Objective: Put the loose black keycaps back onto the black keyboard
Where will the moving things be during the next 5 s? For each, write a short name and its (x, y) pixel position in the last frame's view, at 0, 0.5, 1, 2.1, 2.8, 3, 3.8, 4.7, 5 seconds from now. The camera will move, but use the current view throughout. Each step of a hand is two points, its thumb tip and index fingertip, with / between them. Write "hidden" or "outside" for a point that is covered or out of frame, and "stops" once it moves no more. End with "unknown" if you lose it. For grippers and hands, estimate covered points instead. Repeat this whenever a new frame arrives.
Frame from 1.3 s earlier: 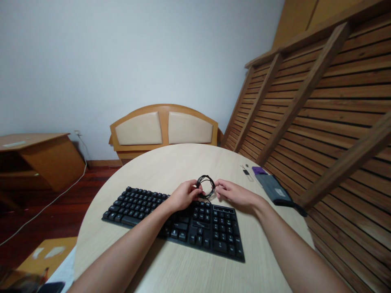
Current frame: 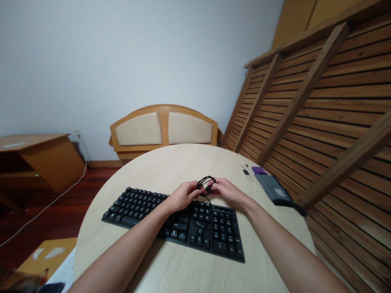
black keyboard: (174, 220) (174, 220) (174, 220) (174, 220) (173, 218) (177, 208) (190, 188) (202, 185) (209, 181)
coiled black keyboard cable: (206, 186) (209, 189) (207, 188) (210, 187) (207, 189) (211, 188) (228, 188) (233, 189) (243, 190)
left hand: (204, 192)/(206, 194) (202, 189)/(204, 192) (201, 188)/(203, 191) (199, 199)/(196, 180) (153, 235)/(168, 198) (157, 218)/(171, 195) (175, 190)/(176, 183) (198, 195)/(193, 179) (204, 189)/(201, 177)
right hand: (207, 188)/(204, 189) (206, 187)/(207, 194) (207, 193)/(211, 199) (208, 186)/(207, 180) (199, 199)/(198, 193) (203, 195)/(203, 193) (204, 192)/(213, 192) (214, 189)/(226, 197) (239, 182)/(239, 179)

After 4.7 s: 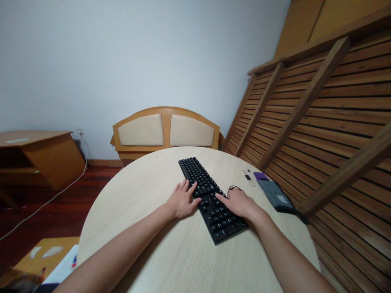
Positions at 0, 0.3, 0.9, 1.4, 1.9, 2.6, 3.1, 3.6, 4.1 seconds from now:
black keyboard: (205, 188) (211, 184) (216, 182) (232, 180) (235, 180) (239, 180) stops
coiled black keyboard cable: (236, 194) (246, 195) (249, 193) (263, 187) (270, 187) (275, 185) (272, 188) stops
left hand: (201, 198)/(196, 182) (206, 192)/(203, 180) (232, 221)/(226, 199) (246, 215)/(239, 194) unknown
right hand: (217, 193)/(228, 201) (241, 187)/(242, 184) (252, 185)/(250, 182) (267, 177)/(259, 174) (274, 181)/(266, 176) (265, 176)/(268, 173) (196, 199)/(200, 185) (197, 203)/(201, 189) (197, 203)/(201, 189)

